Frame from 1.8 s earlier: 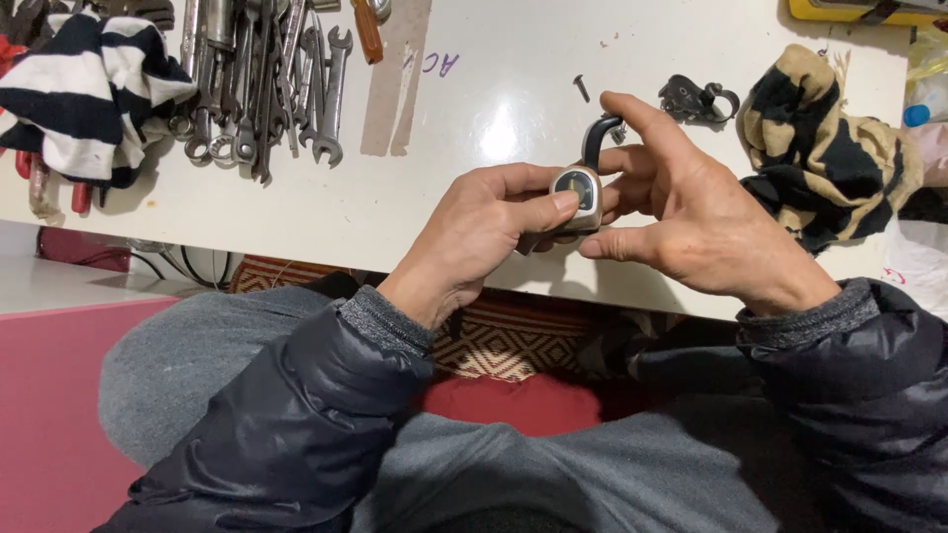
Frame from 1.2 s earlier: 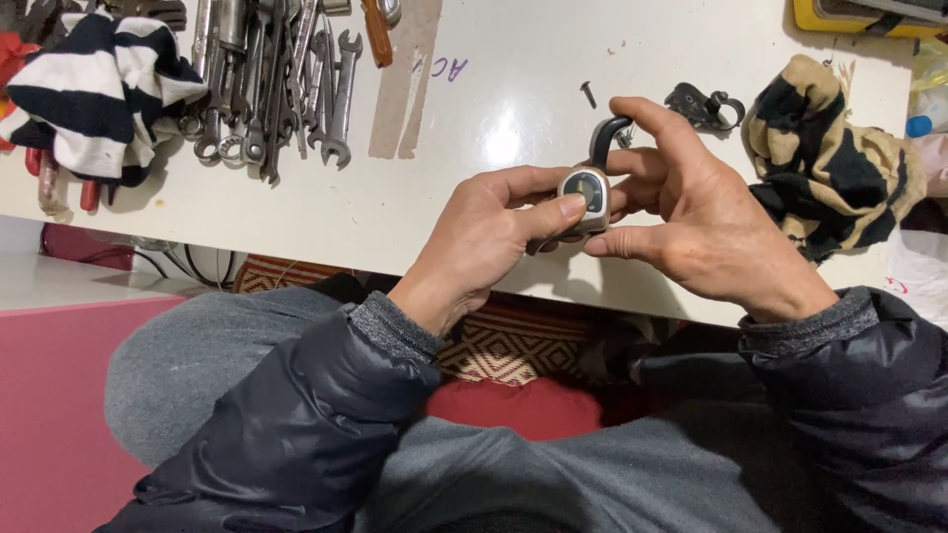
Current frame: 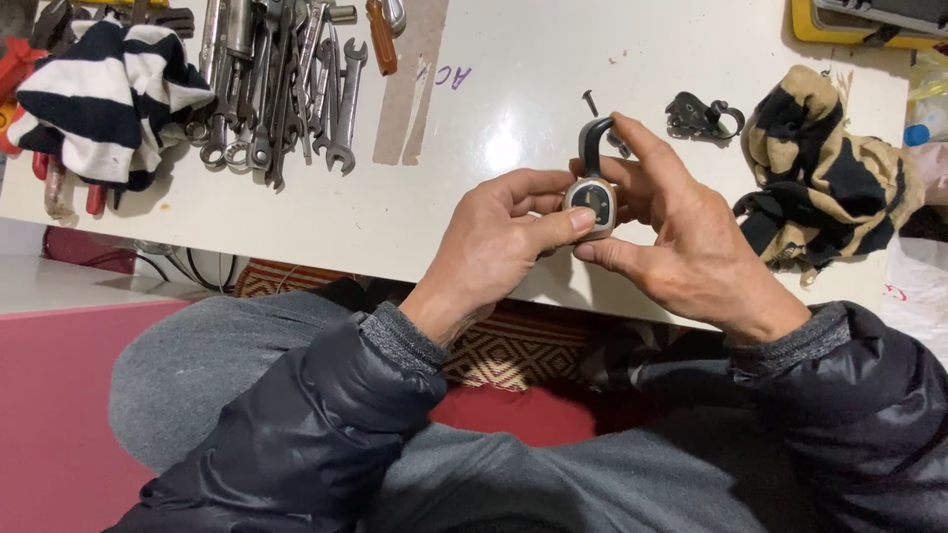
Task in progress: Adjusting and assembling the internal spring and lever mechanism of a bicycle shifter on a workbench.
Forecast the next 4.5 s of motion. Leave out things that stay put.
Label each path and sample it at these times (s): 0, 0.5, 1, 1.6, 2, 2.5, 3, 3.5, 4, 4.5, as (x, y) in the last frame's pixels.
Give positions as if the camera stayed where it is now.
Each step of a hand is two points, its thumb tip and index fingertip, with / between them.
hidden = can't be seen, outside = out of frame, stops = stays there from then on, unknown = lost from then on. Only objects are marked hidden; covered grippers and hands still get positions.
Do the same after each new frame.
silver and black bicycle shifter: (591, 203) (592, 208) (592, 205) (587, 198) (594, 185) (593, 178) (597, 186) (610, 184) stops
left hand: (588, 216)/(582, 181) (591, 219)/(560, 172) (593, 218)/(565, 143) (578, 189)/(579, 154) (564, 170)/(572, 156) (564, 180)/(563, 161) (564, 191)/(566, 169) (543, 151)/(581, 164) (548, 181)/(576, 160) (570, 209)/(581, 168)
right hand: (581, 251)/(611, 115) (582, 254)/(587, 134) (579, 254)/(570, 151) (584, 233)/(569, 163) (598, 216)/(591, 157) (603, 204)/(584, 155) (606, 192)/(590, 152) (622, 189)/(609, 147) (623, 184)/(613, 139) (622, 179)/(616, 138)

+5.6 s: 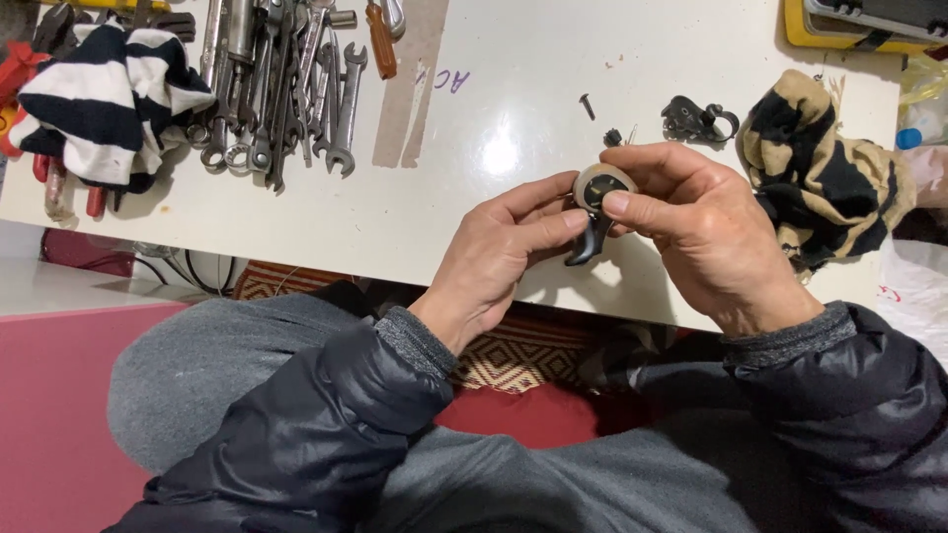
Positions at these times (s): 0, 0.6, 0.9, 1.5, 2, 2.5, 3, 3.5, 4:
left hand: (583, 220)/(583, 177) (580, 229)/(583, 183) (589, 221)/(587, 183) (580, 222)/(586, 163) (573, 227)/(601, 181) (574, 240)/(615, 205) (586, 229)/(562, 123) (595, 240)/(584, 187) (598, 243)/(585, 190)
right hand: (608, 204)/(602, 159) (604, 211)/(601, 168) (601, 213)/(600, 169) (610, 224)/(609, 149) (605, 237)/(604, 144) (615, 227)/(604, 152) (602, 230)/(597, 155) (617, 228)/(604, 168) (619, 225)/(607, 164)

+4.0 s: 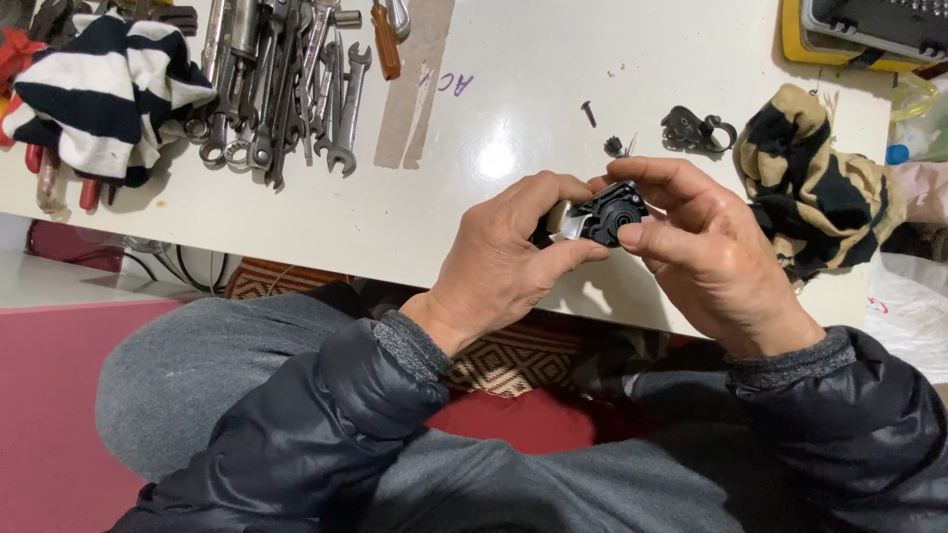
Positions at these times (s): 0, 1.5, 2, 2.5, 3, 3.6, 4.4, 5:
silver and black bicycle shifter: (609, 216) (578, 224) (568, 222) (590, 217) (605, 222) (608, 235) (602, 236) (577, 216)
left hand: (602, 250)/(591, 198) (582, 227)/(587, 194) (569, 210)/(569, 193) (598, 240)/(571, 171) (590, 222)/(608, 232) (587, 255)/(599, 225) (580, 252)/(596, 223) (588, 228)/(559, 200)
right hand: (623, 233)/(611, 172) (591, 243)/(598, 188) (579, 253)/(583, 195) (605, 242)/(611, 180) (623, 247)/(599, 191) (619, 242)/(600, 195) (618, 245)/(597, 194) (596, 236)/(594, 191)

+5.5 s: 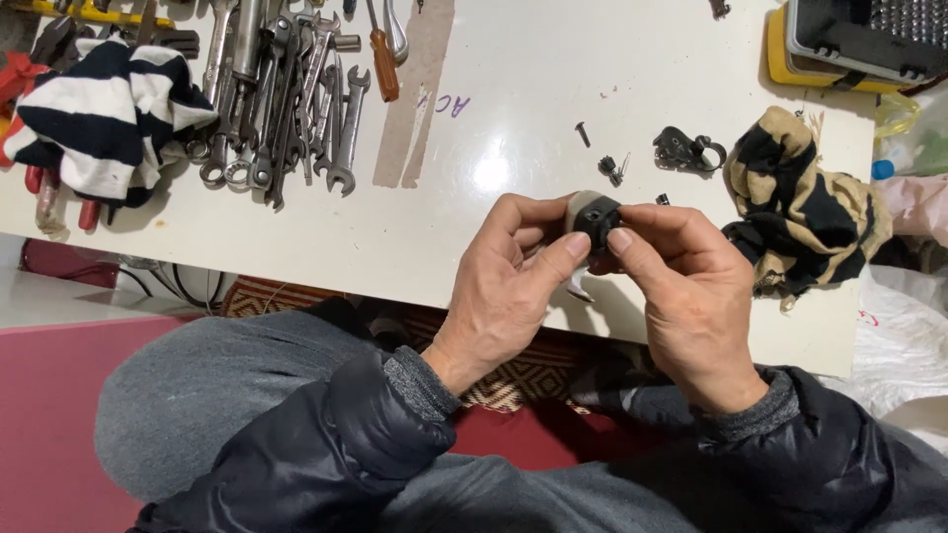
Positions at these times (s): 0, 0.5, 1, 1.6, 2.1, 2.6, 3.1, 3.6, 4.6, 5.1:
silver and black bicycle shifter: (592, 227) (613, 233) (623, 233) (618, 234) (618, 237) (614, 240) (609, 251) (629, 258) (636, 250) (615, 263)
left hand: (580, 239)/(571, 212) (621, 270)/(587, 199) (634, 274)/(597, 202) (630, 271)/(597, 204) (629, 276)/(601, 203) (622, 272)/(603, 206) (632, 283)/(615, 215) (599, 324)/(629, 218) (619, 328)/(636, 218) (601, 292)/(602, 241)
right hand: (615, 237)/(620, 213) (641, 252)/(636, 214) (649, 258)/(646, 230) (645, 257)/(639, 222) (660, 255)/(641, 229) (650, 254)/(634, 226) (632, 244)/(614, 210) (643, 250)/(630, 223) (654, 241)/(639, 222) (633, 261)/(618, 226)

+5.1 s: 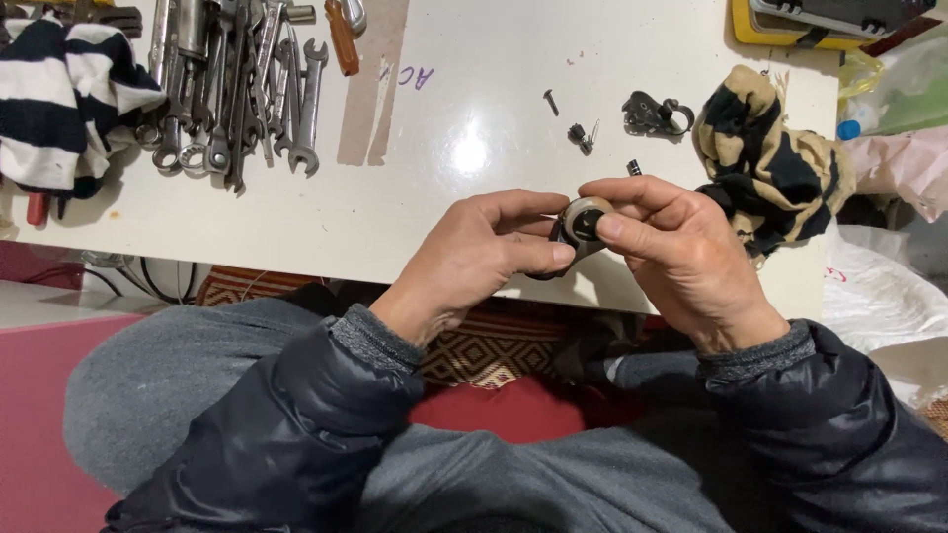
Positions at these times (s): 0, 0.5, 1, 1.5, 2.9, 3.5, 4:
silver and black bicycle shifter: (584, 228) (577, 231) (578, 228) (578, 260) (579, 248) (575, 243) (564, 234)
left hand: (570, 258)/(571, 207) (566, 259)/(569, 215) (573, 250)/(570, 216) (572, 282)/(577, 251) (564, 228)/(574, 229) (567, 227)/(574, 224) (599, 232)/(575, 228)
right hand: (601, 224)/(586, 190) (592, 228)/(584, 194) (596, 219)/(586, 195) (586, 254)/(571, 235) (588, 236)/(582, 210) (581, 225)/(581, 207) (572, 214)/(575, 201)

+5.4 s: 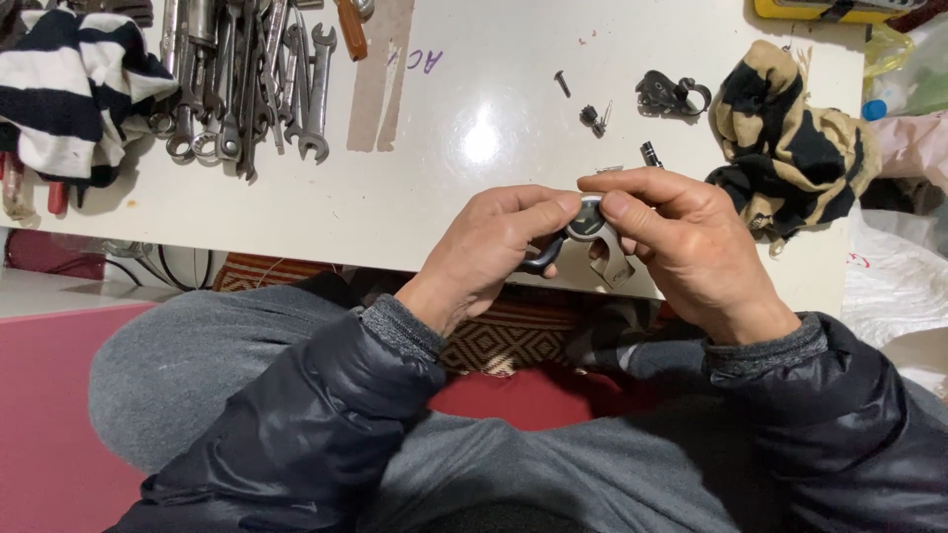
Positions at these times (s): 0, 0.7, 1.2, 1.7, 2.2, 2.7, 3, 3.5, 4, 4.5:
silver and black bicycle shifter: (587, 221) (584, 209) (582, 205) (585, 202) (575, 206) (564, 205) (571, 198) (611, 185) (592, 181) (568, 182)
left hand: (580, 204)/(589, 206) (572, 191)/(582, 198) (568, 187)/(580, 166) (570, 182)/(578, 170) (554, 181)/(567, 174) (536, 177)/(549, 168) (554, 178)/(558, 167) (576, 176)/(602, 146) (572, 185)/(588, 152) (549, 182)/(571, 144)
right hand: (607, 200)/(594, 179) (605, 203)/(593, 167) (604, 197)/(598, 171) (604, 195)/(598, 166) (586, 204)/(580, 173) (576, 205)/(586, 174) (573, 207)/(594, 172) (599, 202)/(643, 157) (595, 201)/(601, 174) (630, 189)/(678, 117)

